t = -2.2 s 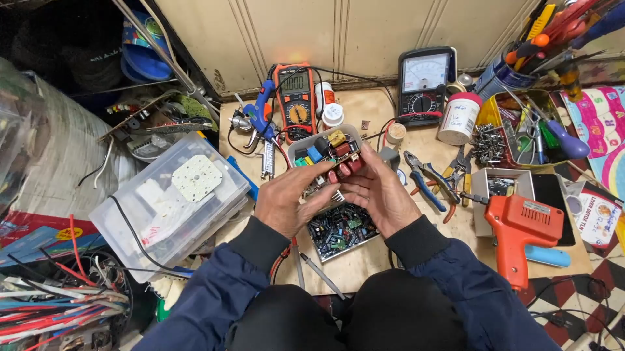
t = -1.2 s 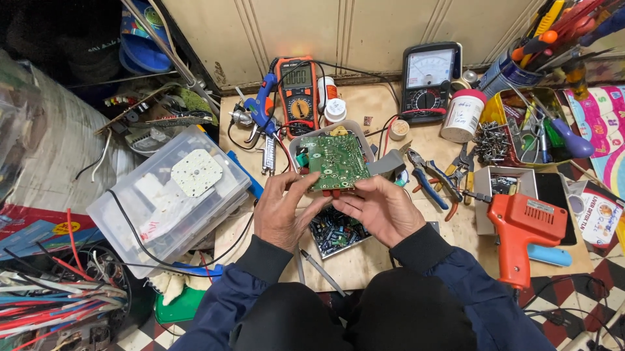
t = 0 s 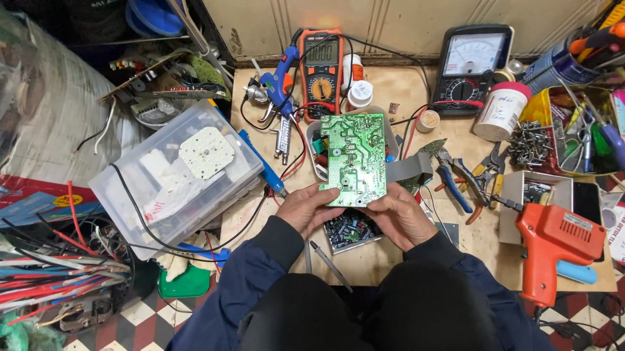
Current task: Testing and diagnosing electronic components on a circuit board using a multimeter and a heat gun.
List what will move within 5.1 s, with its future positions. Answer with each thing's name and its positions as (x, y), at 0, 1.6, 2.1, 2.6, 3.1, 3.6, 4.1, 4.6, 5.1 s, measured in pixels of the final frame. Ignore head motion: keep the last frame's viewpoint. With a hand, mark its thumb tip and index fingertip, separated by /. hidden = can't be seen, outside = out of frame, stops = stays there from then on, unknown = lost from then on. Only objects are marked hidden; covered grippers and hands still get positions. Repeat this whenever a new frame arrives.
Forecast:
green circuit board: (353, 159) (348, 165) (349, 169) (343, 167) (345, 171) (345, 170) (345, 171) (342, 169) (339, 168)
orange soldering gun: (557, 239) (557, 239) (557, 239) (557, 239) (558, 252) outside (608, 320) (596, 319) outside
left hand: (337, 193)/(338, 187) (334, 201)/(337, 196) (328, 204)/(332, 203) (322, 203)/(325, 201) (325, 207)/(329, 204) (327, 211)/(332, 204) (328, 211)/(331, 204) (323, 209)/(327, 204) (320, 209)/(320, 204)
right hand: (376, 208)/(364, 188) (514, 289)/(484, 265) unknown

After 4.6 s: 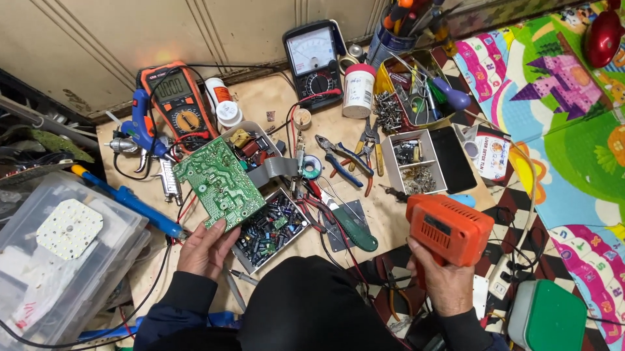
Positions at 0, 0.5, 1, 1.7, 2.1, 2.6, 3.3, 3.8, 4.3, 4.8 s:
orange soldering gun: (448, 229) (497, 229) (474, 210) (473, 215) (479, 239) (419, 301) (445, 194) (429, 180) stops
green-handled knife: (353, 225) (353, 225) (353, 225) (353, 225) (353, 225) (353, 225) (353, 225) (353, 225) (347, 222) (382, 210)
right hand: (414, 245)/(420, 232) (460, 240)/(463, 236) (450, 229)/(450, 232) (448, 234)/(450, 234) (442, 254)/(454, 238) (403, 325)/(412, 290) (432, 202)/(418, 224) (424, 239)/(428, 234) (356, 246)/(363, 227) (369, 240)/(375, 225)

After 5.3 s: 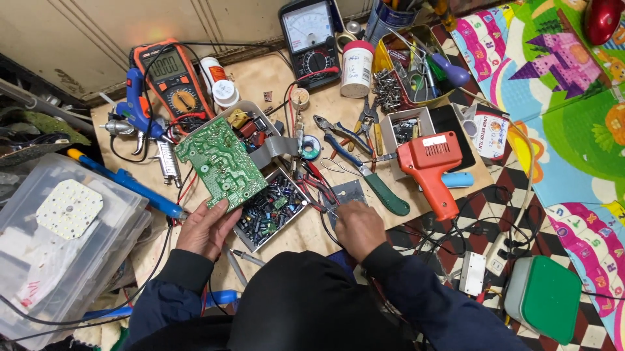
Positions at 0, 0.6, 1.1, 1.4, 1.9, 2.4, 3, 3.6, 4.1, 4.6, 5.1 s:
green circuit board: (222, 163) (224, 161) (222, 163) (222, 160) (217, 157) (211, 157) (209, 156) (209, 155) (210, 154) stops
thin solder wire: (330, 211) (398, 225) (370, 219) (355, 215) hidden hidden hidden hidden hidden hidden hidden
left hand: (224, 205)/(223, 195) (222, 205)/(226, 197) (224, 206)/(223, 197) (225, 204)/(223, 194) (221, 198)/(219, 189) (216, 193)/(217, 184) (214, 194)/(216, 184) (216, 195)/(216, 184) (214, 195)/(216, 184) (219, 196)/(218, 184) (221, 198)/(219, 186)
right hand: (339, 218)/(342, 216) (419, 233)/(408, 224) (433, 170)/(415, 161) (361, 211)/(356, 221) (246, 215)/(239, 216) (221, 212)/(228, 231) (215, 212)/(226, 231) (212, 212)/(221, 234) stops

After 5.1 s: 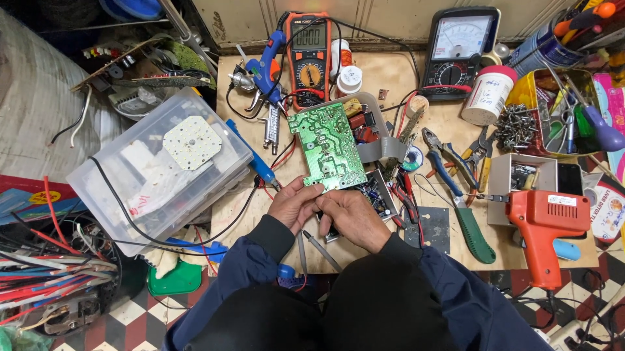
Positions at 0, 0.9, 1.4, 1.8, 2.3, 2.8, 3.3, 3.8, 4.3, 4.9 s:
orange soldering gun: (546, 219) (544, 228) (586, 237) outside (496, 187) (404, 191) stops
right hand: (323, 202)/(319, 221) (565, 260)/(565, 268) (563, 261)/(548, 254) (588, 286)/(590, 288) (444, 216)/(455, 192) (365, 223)/(386, 177) (362, 219)/(387, 176) (360, 221)/(383, 177) (363, 218)/(384, 177) (369, 220)/(387, 185)

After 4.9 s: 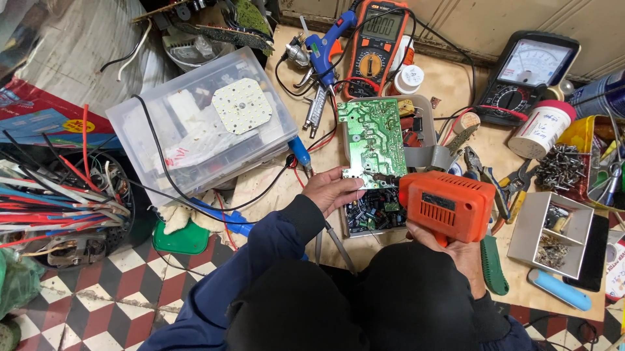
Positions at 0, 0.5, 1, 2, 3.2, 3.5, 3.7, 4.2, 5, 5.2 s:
orange soldering gun: (446, 206) (445, 205) (446, 205) (447, 205) (447, 205) (470, 219) (511, 251) outside (621, 318) (622, 316)
right hand: (409, 228)/(438, 198) (407, 227)/(438, 195) (406, 227)/(439, 192) (405, 220)/(447, 184) (405, 221)/(443, 184) (425, 232)/(463, 195) (460, 258)/(512, 223) (595, 332)/(588, 328) (569, 306)/(574, 307) (571, 306)/(580, 307)

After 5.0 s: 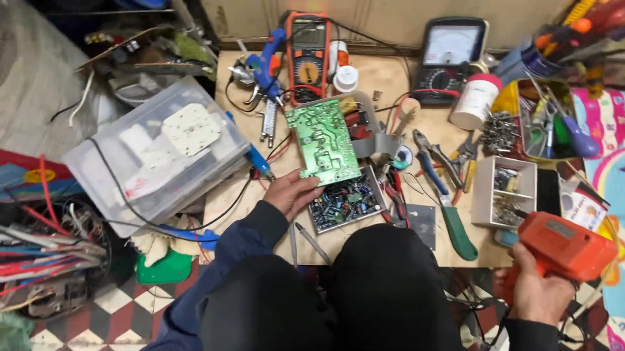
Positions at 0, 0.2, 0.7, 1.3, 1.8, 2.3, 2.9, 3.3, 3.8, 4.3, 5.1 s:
orange soldering gun: (564, 250) (566, 248) (566, 247) (485, 225) (463, 214) (456, 211) (425, 197) (408, 192) (403, 196) (403, 198) (393, 196)
left hand: (312, 183)/(316, 172) (313, 181)/(318, 170) (312, 181)/(316, 170) (312, 181)/(315, 168) (311, 182)/(313, 168) (309, 193)/(298, 176) (309, 190)/(306, 182) (310, 195)/(310, 185) (309, 190)/(308, 189) (311, 191)/(311, 190) (313, 191)/(314, 191)
right hand: (521, 250)/(527, 249) (523, 249)/(532, 248) (525, 249)/(534, 250) (441, 244)/(466, 215) (432, 239)/(439, 225) (420, 280)/(430, 261) (398, 221)/(417, 202) (384, 211)/(406, 191) (385, 220)/(405, 198) (391, 253)/(410, 230) (368, 219)/(390, 185)

